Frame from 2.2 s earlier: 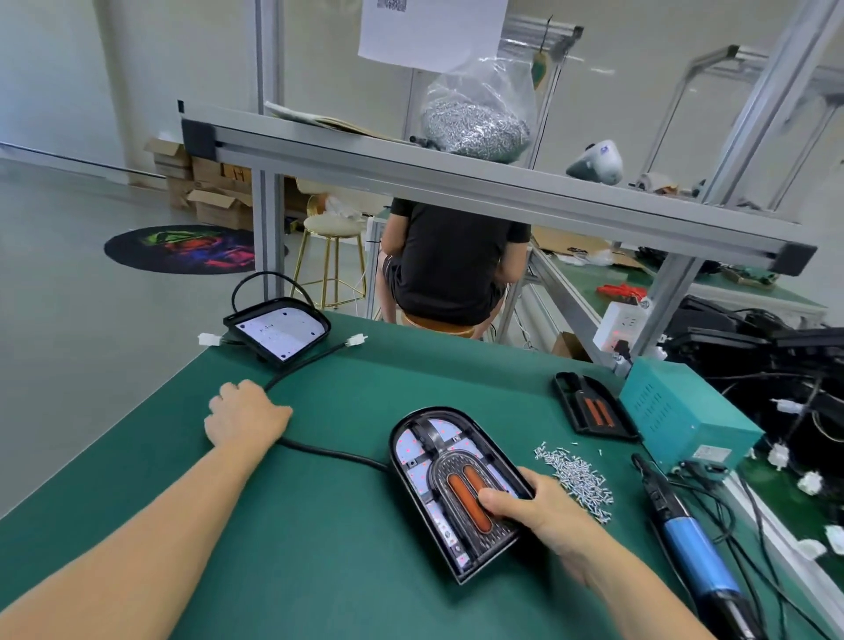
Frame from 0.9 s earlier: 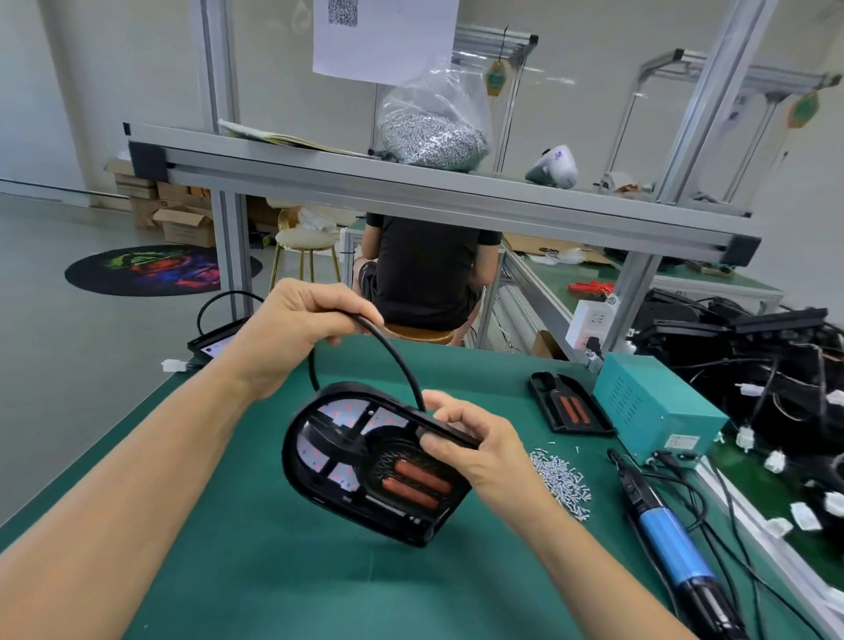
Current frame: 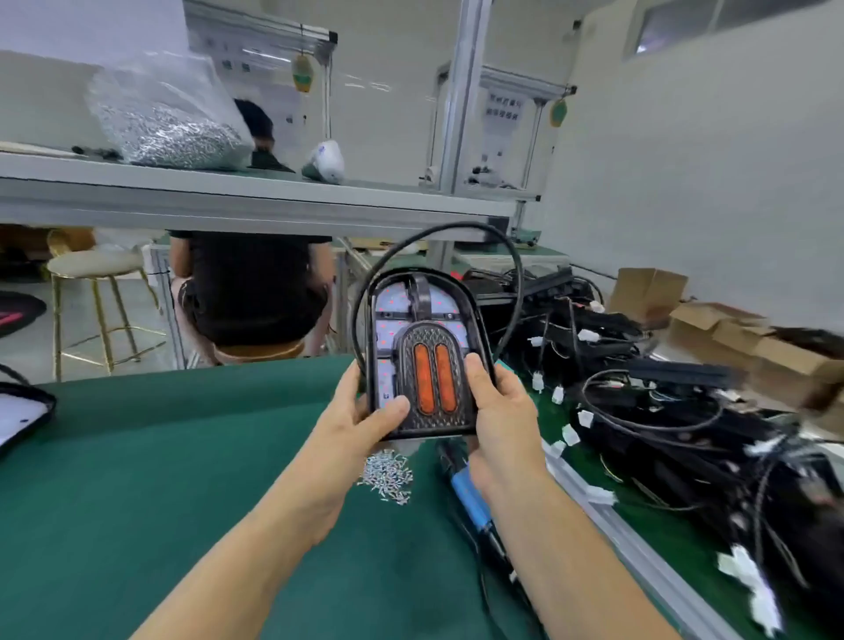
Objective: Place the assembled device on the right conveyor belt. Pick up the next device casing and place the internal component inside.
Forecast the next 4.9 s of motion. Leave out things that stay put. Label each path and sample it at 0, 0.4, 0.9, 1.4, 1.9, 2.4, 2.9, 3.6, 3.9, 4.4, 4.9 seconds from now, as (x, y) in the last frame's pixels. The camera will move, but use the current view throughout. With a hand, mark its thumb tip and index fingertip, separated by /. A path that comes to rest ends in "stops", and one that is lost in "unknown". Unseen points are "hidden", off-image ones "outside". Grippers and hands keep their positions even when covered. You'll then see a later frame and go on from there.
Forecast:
assembled black lamp with orange strips and cable: (425, 354) (624, 359) (827, 389) (812, 408) (809, 437) (801, 439) (843, 443) hidden hidden hidden hidden
black casing with white LED board and cable: (16, 413) (16, 413) (16, 413) (16, 413) (16, 413) (16, 413) (16, 413) (16, 413) (16, 413) outside (68, 475)
left hand: (411, 401)/(403, 350) (572, 372)/(587, 366) (769, 361)/(731, 357) (764, 432)/(792, 385) (774, 469)/(795, 411) (720, 467)/(735, 412) (582, 439)/(576, 380) (308, 471)/(296, 412) (201, 479)/(187, 421) outside (123, 542)/(127, 514)
right hand: (461, 358)/(455, 360) (645, 370)/(663, 356) outside outside (806, 405)/(796, 415) (804, 395)/(806, 398) (613, 371)/(617, 343) (319, 438)/(330, 397) (251, 469)/(267, 431) (215, 535)/(232, 487) (195, 499)/(215, 462)

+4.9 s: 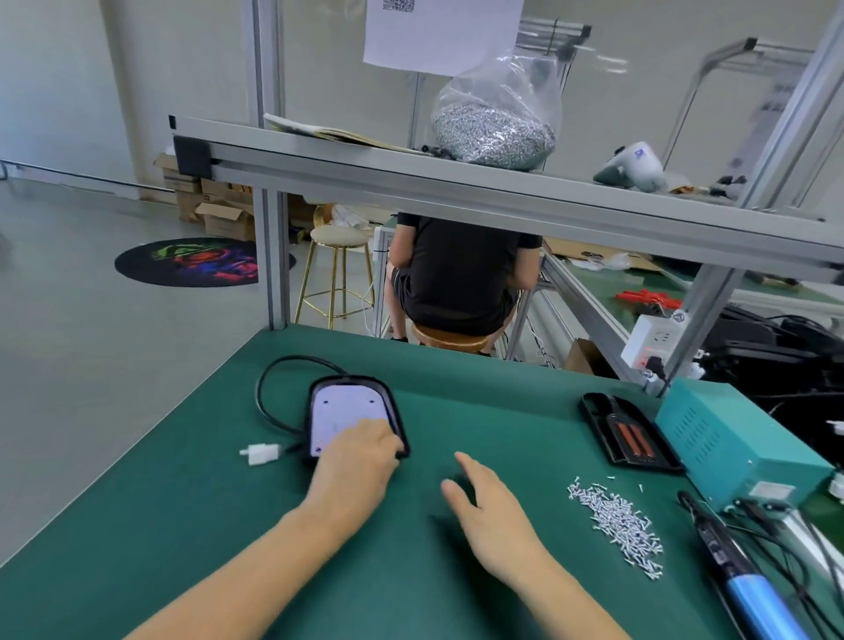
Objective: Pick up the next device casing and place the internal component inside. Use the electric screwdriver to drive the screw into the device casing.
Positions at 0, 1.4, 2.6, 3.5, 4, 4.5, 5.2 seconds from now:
black casing with white LED board and cable: (353, 417) (448, 494) (446, 479) (436, 497) (444, 499) stops
black insert with two orange strips: (630, 434) (633, 433) (452, 480) (453, 506) stops
left hand: (385, 491)/(394, 470) (384, 448)/(392, 455) (372, 439)/(393, 452) (367, 459)/(375, 476) (550, 464)/(557, 455) (626, 554)/(633, 552) (634, 538)/(635, 548)
right hand: (444, 478)/(455, 447) (613, 462)/(612, 447) (425, 603)/(439, 581) (532, 563)/(507, 528) (734, 585)/(762, 599) (721, 579)/(749, 566) (718, 585)/(758, 574)

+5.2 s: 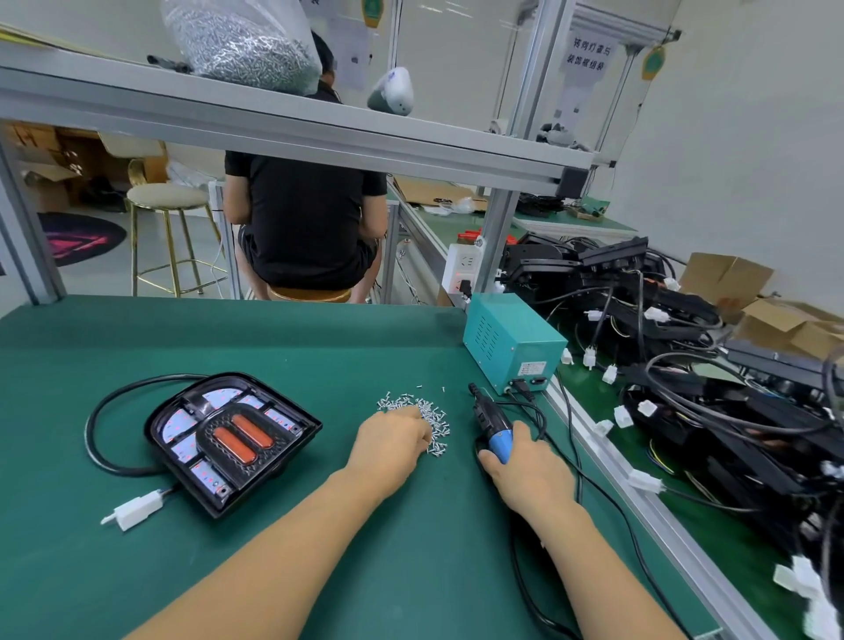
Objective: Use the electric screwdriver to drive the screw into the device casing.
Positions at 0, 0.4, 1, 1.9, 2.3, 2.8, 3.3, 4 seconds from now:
black casing with white LED board and cable: (229, 439) (229, 439) (229, 439) (229, 439) (229, 439) (264, 441) (268, 448) (263, 449)
black insert with two orange strips: (236, 437) (236, 437) (236, 437) (236, 437) (236, 437) (269, 440) (274, 449) (272, 450)
blue and black electric screwdriver: (505, 447) (546, 400) (473, 313) (394, 317) (376, 318) (272, 292) (208, 288) (182, 286)
small silver screw: hidden (403, 424) (308, 399) (268, 406) (247, 396) (223, 383) (197, 388) (191, 389)
left hand: (422, 426)/(427, 435) (401, 432)/(404, 423) (297, 403)/(307, 402) (263, 411)/(268, 404) (237, 396)/(243, 376) (228, 397)/(180, 425) (225, 399)/(199, 405) (227, 396)/(199, 397)
right hand: (485, 445)/(515, 430) (510, 411)/(513, 391) (469, 266)/(492, 256) (397, 276)/(421, 261) (385, 275)/(412, 261) (317, 270)/(339, 252) (274, 273)/(294, 258) (256, 273)/(271, 256)

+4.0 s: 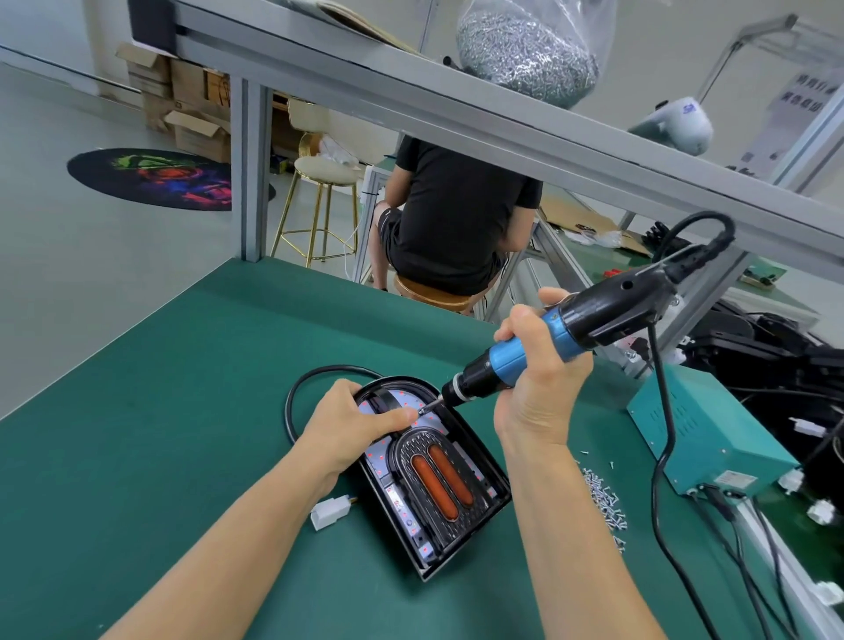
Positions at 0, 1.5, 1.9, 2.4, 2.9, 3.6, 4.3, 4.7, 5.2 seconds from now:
black insert with two orange strips: (435, 478) (433, 474) (423, 470) (451, 488) stops
blue and black electric screwdriver: (535, 346) (543, 359) (746, 441) outside outside outside (838, 479) (778, 456) (724, 460)
small silver screw: hidden hidden hidden hidden hidden (635, 485) (522, 446) (498, 439) (509, 466)
left hand: (419, 414)/(381, 401) (410, 410)/(388, 414) (393, 411)/(342, 400) (581, 499)/(592, 505) (544, 495)/(555, 509) (615, 470)/(637, 476) (510, 452)/(517, 444) (493, 452)/(503, 443) (468, 435)/(474, 442)
right hand: (511, 309)/(537, 296) (517, 324)/(551, 298) (730, 390)/(780, 382) outside outside outside (804, 403)/outside (746, 390)/(818, 390) (701, 403)/(752, 396)

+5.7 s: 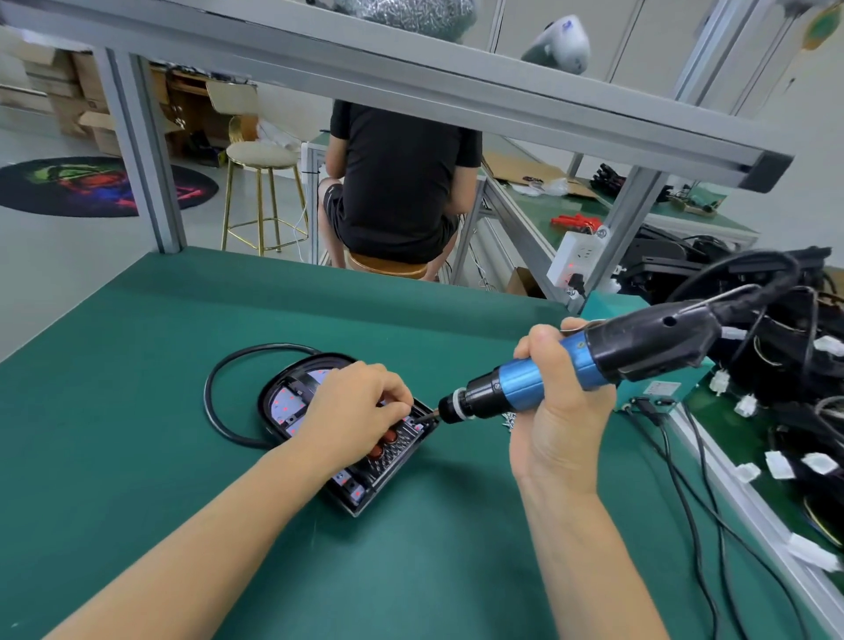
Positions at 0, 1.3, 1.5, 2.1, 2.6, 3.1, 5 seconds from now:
blue and black electric screwdriver: (550, 372) (731, 456) (730, 457) (818, 404) (649, 353) (426, 338) hidden
small silver screw: hidden hidden hidden (508, 399) (397, 388) (265, 415) hidden
left hand: (400, 402)/(409, 413) (515, 441)/(522, 448) (509, 437)/(518, 450) (503, 408)/(515, 413) (394, 389)/(403, 400) (274, 393)/(279, 399) (502, 442)/(524, 450)
right hand: (531, 333)/(567, 329) (721, 404)/(761, 408) (716, 406)/(760, 412) outside (647, 287)/(676, 283) (405, 295)/(438, 280) unknown

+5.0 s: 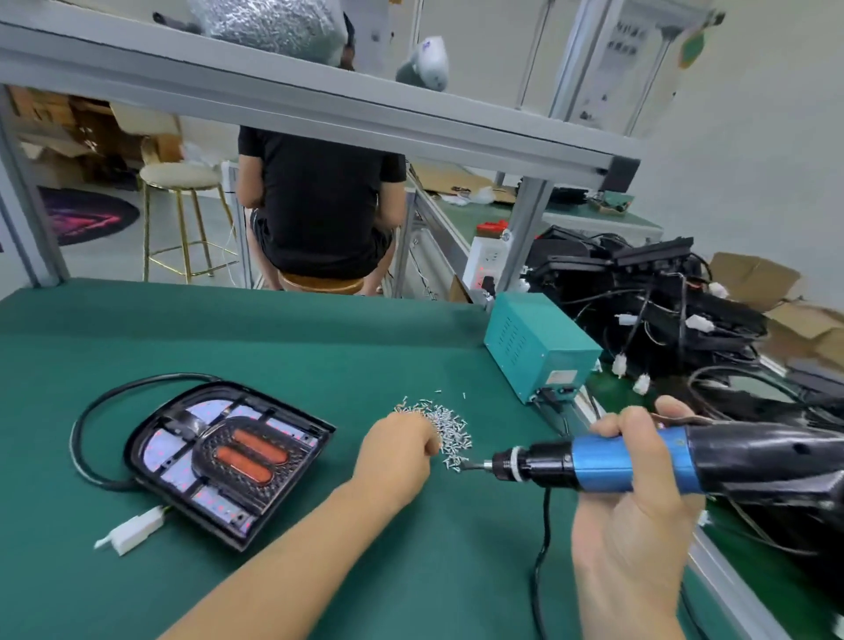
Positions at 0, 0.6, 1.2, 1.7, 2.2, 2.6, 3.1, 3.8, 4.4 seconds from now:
black casing with white LED board and cable: (228, 461) (228, 461) (228, 461) (228, 461) (228, 461) (238, 458) (235, 460) (211, 464) (183, 468)
black insert with two orange strips: (244, 455) (244, 455) (244, 455) (244, 455) (244, 455) (250, 456) (245, 457) (223, 460) (196, 459)
blue and black electric screwdriver: hidden (646, 445) (483, 369) (437, 367) (417, 387) (364, 416) (328, 422) (327, 407) (433, 386)
small silver screw: hidden (428, 446) (239, 430) (223, 430) (198, 482) (208, 513) (185, 533) (169, 516) (244, 473)
left hand: (409, 448)/(431, 453) (420, 440)/(425, 439) (238, 440)/(251, 428) (218, 445)/(235, 432) (176, 502)/(199, 445) (198, 543)/(220, 519) (199, 530)/(222, 516) (189, 533)/(227, 503) (258, 487)/(263, 466)

